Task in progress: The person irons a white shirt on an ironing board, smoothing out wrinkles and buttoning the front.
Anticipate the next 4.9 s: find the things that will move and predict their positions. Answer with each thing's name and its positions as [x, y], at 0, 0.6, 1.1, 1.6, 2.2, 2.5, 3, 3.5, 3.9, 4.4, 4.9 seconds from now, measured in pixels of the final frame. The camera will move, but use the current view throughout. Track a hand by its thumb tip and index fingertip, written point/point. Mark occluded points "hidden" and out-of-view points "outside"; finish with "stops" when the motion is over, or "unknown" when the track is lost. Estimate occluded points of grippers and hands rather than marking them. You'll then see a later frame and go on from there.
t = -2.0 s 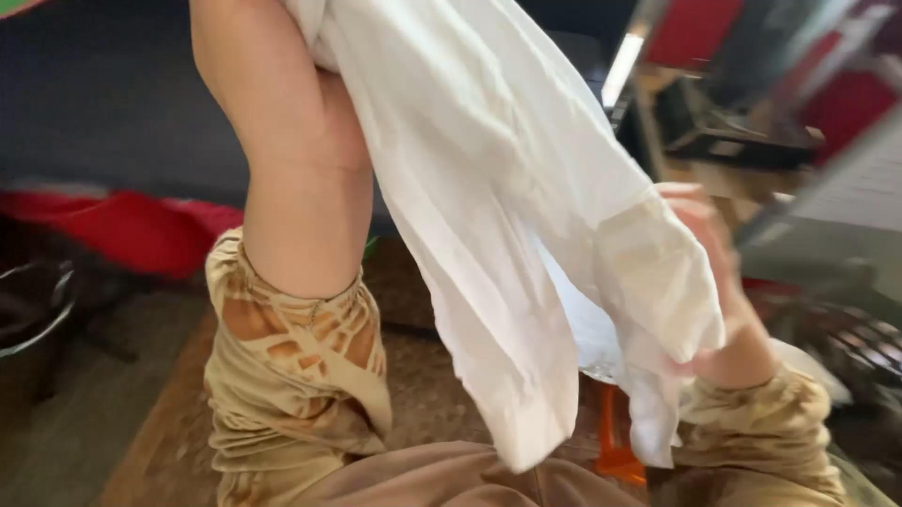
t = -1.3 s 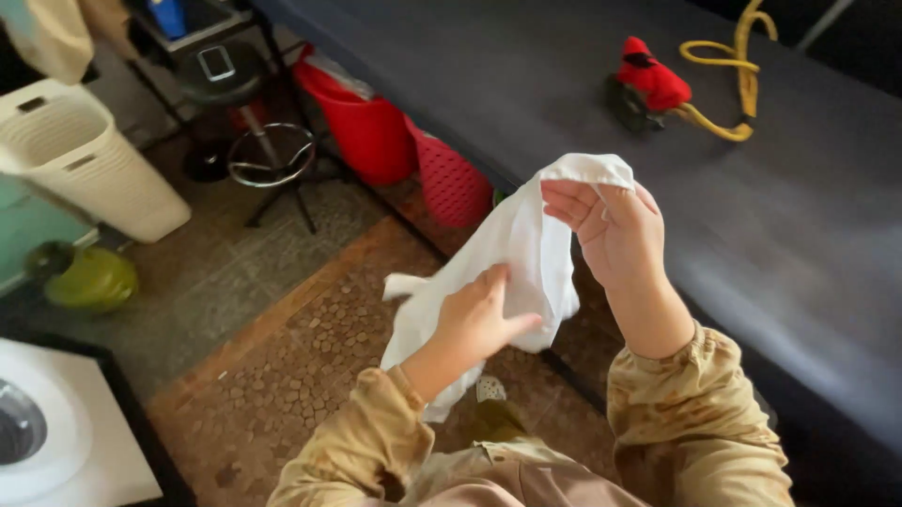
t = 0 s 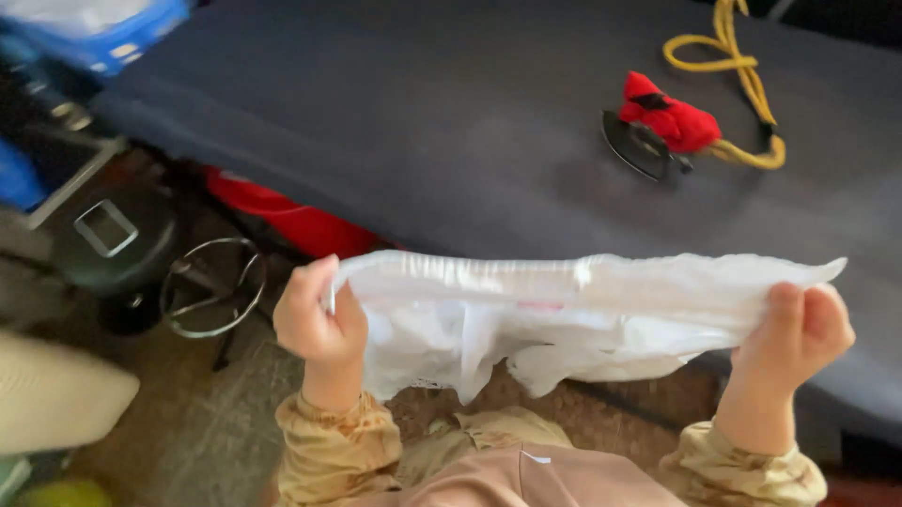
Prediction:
white shirt with lace hem: [550, 313] [563, 258] [546, 263] [552, 253] [527, 256] stops
iron with red cloth-wrapped handle and yellow cord: [655, 130] [655, 130] [655, 130] [655, 130] [642, 125] [582, 164] [557, 151] [499, 118] [560, 156] [662, 195] [551, 151]
left hand: [340, 285]/[332, 264] [485, 61]/[476, 69] [515, 137]/[514, 133] [496, 141]/[487, 124] [444, 187]/[438, 180] [446, 192]/[437, 184] [440, 186]/[436, 186] [432, 185]/[429, 189] [429, 191]/[428, 196] [427, 178]/[428, 188] [421, 173]/[421, 188]
right hand: [791, 279]/[794, 333] [753, 204]/[749, 209] [633, 193]/[636, 180] [638, 174]/[658, 143] [622, 102]/[630, 97] [557, 139]/[559, 141] [531, 127]/[547, 133] [469, 98]/[494, 109] [531, 132]/[557, 145] [647, 174]/[647, 174] [527, 130]/[550, 136]

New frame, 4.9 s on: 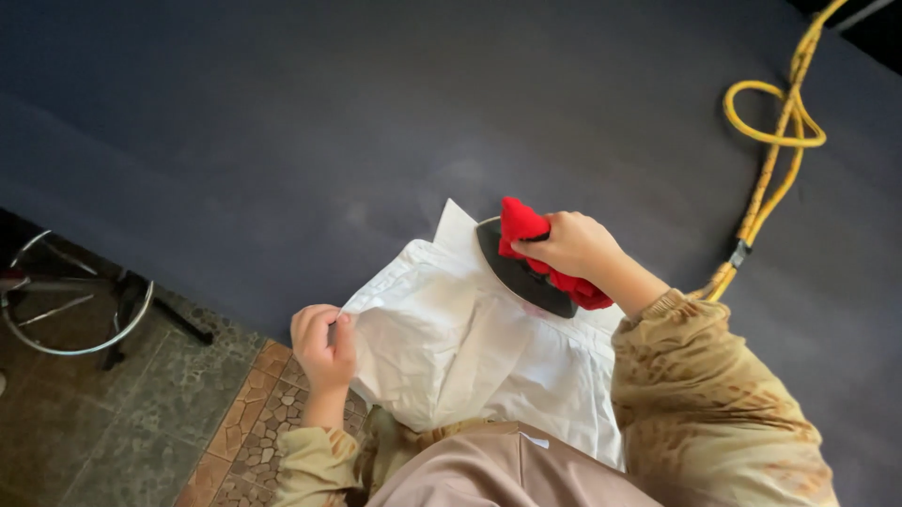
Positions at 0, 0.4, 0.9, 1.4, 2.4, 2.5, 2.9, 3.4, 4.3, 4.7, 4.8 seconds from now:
white shirt with lace hem: [479, 345] [479, 345] [479, 345] [479, 345] [479, 345] [479, 345] [479, 345] [502, 344] [521, 403] [509, 383] [493, 367]
iron with red cloth-wrapped handle and yellow cord: [536, 262] [514, 262] [533, 287] [764, 383] [577, 355] [614, 356] [810, 402] [858, 460] stops
left hand: [342, 311]/[343, 326] [344, 310]/[345, 323] [344, 315]/[343, 329] [344, 316]/[347, 324] [341, 316]/[343, 332] [340, 317]/[342, 333] [331, 302]/[343, 304] [430, 253]/[437, 249] [414, 300]/[412, 293] [451, 243]/[452, 229] [448, 234]/[443, 214]
right hand: [508, 254]/[539, 248] [484, 261]/[517, 247] [494, 274]/[521, 265] [729, 348]/[753, 367] [533, 324]/[559, 320] [562, 317]/[585, 319] [792, 347]/[811, 380] [644, 358]/[655, 339] [769, 465]/[769, 451] [694, 352]/[691, 344] [651, 323]/[649, 320]

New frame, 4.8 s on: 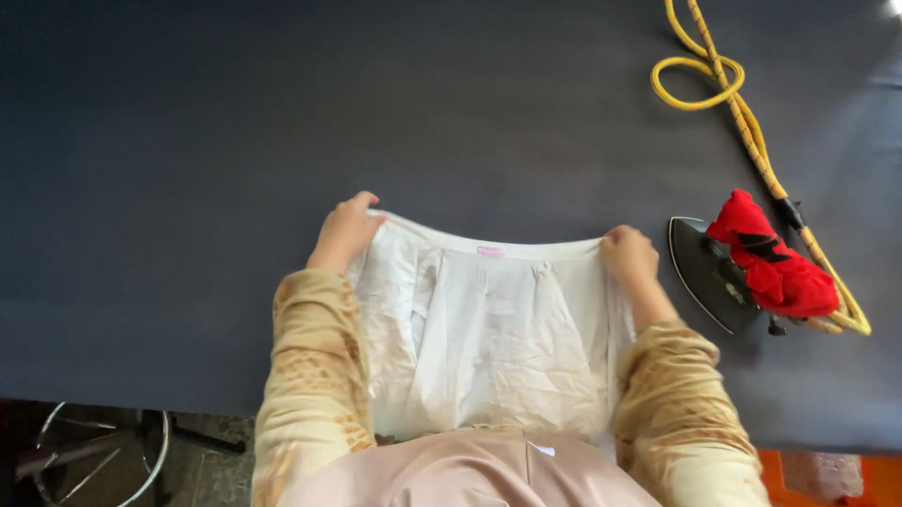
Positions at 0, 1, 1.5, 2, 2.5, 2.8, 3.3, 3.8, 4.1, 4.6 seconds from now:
white shirt with lace hem: [486, 334] [461, 325] [461, 325] [461, 325] [461, 325] [461, 325] [479, 321] [446, 336] [323, 338] [329, 447]
iron with red cloth-wrapped handle and yellow cord: [744, 268] [721, 270] [566, 247] [357, 228] [530, 255] [715, 284] [765, 273] stops
left hand: [384, 216]/[376, 202] [340, 315]/[334, 296] [314, 365]/[313, 351] [319, 365]/[310, 354] [307, 371]/[311, 360] [311, 353]/[312, 350] [555, 252]/[541, 241] [404, 374]/[407, 342] outside outside
right hand: [610, 240]/[609, 238] [723, 239]/[743, 205] [562, 219]/[595, 233] [331, 226]/[366, 215] [501, 249]/[539, 246] [693, 269]/[724, 281] [752, 456]/[781, 465] [545, 440]/[589, 406] [494, 438]/[492, 420] [593, 370]/[599, 363]

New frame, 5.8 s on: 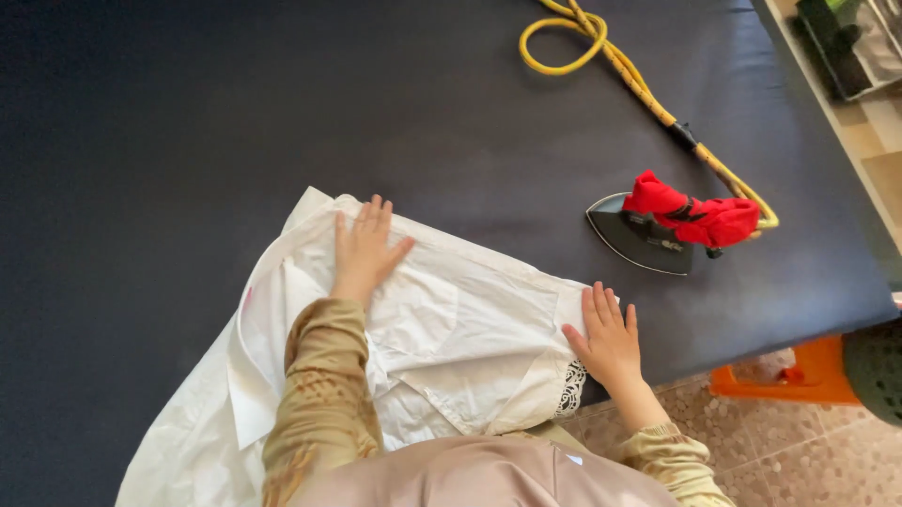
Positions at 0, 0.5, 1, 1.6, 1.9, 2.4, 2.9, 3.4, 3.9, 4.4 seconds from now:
white shirt with lace hem: [388, 345] [370, 349] [359, 358] stops
iron with red cloth-wrapped handle and yellow cord: [665, 225] [668, 226] [667, 235] [606, 267] [645, 277] [653, 307] [648, 308] [613, 292] [664, 321] [661, 318]
left hand: [413, 236]/[388, 206] [529, 349]/[521, 340] [635, 397]/[597, 364] [528, 431]/[488, 417] [494, 391]/[482, 378] [541, 279]/[546, 275] [552, 277]/[554, 272] [476, 249]/[482, 241] [554, 268]/[560, 265] [561, 275]/[569, 275]
right hand: [566, 326]/[586, 294] [658, 238]/[687, 198] [655, 250]/[661, 235] [585, 283]/[605, 275] [644, 304]/[641, 279] [662, 341]/[630, 276] [660, 338]/[627, 277] [600, 295]/[606, 268] [678, 347]/[645, 292] [677, 346]/[646, 289]

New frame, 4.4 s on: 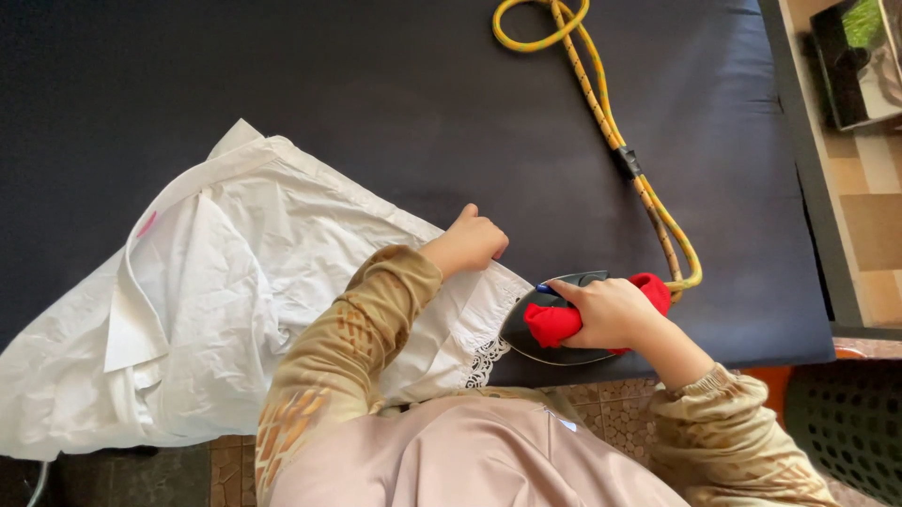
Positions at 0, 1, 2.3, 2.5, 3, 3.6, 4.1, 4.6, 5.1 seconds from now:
white shirt with lace hem: [240, 299] [240, 299] [240, 299] [240, 299] [240, 299] [240, 299] [281, 329] [245, 347] [209, 422]
iron with red cloth-wrapped handle and yellow cord: [571, 318] [472, 261] [340, 173] [329, 158] [448, 236] [563, 266] [617, 210] stops
left hand: [483, 257]/[491, 258] [323, 353]/[287, 335] [306, 353]/[280, 332] [307, 354]/[279, 333] [316, 352]/[289, 332] [324, 355]/[302, 339] [168, 374]/[160, 370] [79, 395]/[77, 382] outside
right hand: [562, 346]/[552, 283] [418, 266]/[447, 248] [269, 174]/[307, 160] [260, 152]/[295, 141] [386, 242]/[417, 231] [541, 282]/[559, 262] [567, 233]/[607, 158] [138, 364]/[76, 357] outside

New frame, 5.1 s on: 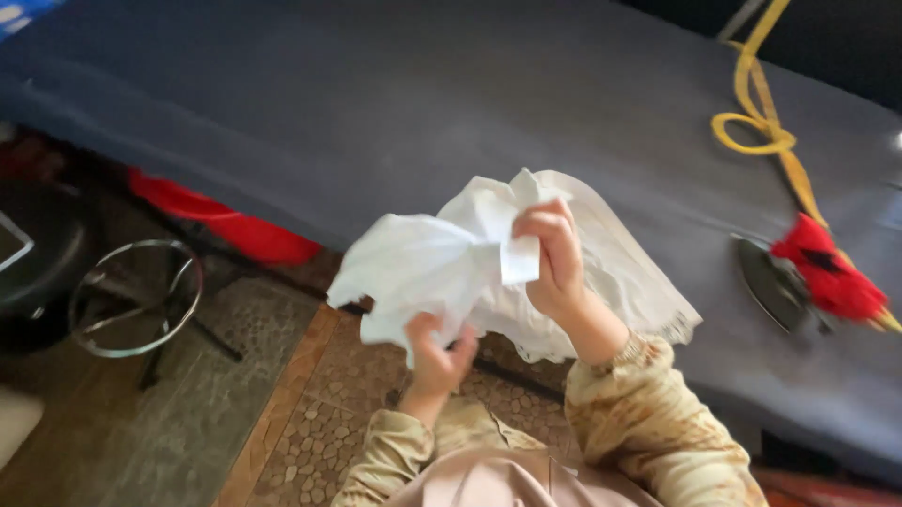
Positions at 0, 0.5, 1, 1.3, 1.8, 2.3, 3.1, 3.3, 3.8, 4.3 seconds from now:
white shirt with lace hem: [486, 268] [652, 485] outside outside outside [526, 498] [481, 364] [507, 283] [520, 268] [519, 263]
left hand: [469, 329]/[432, 317] outside outside outside outside [376, 383]/[393, 373] [266, 163]/[266, 171] [337, 65]/[324, 64] [454, 127]/[451, 128] [474, 158]/[470, 137]
right hand: [544, 231]/[512, 230] outside outside outside outside outside [790, 494]/[803, 492] [761, 370]/[771, 366] [660, 259]/[660, 272] [613, 266]/[630, 254]

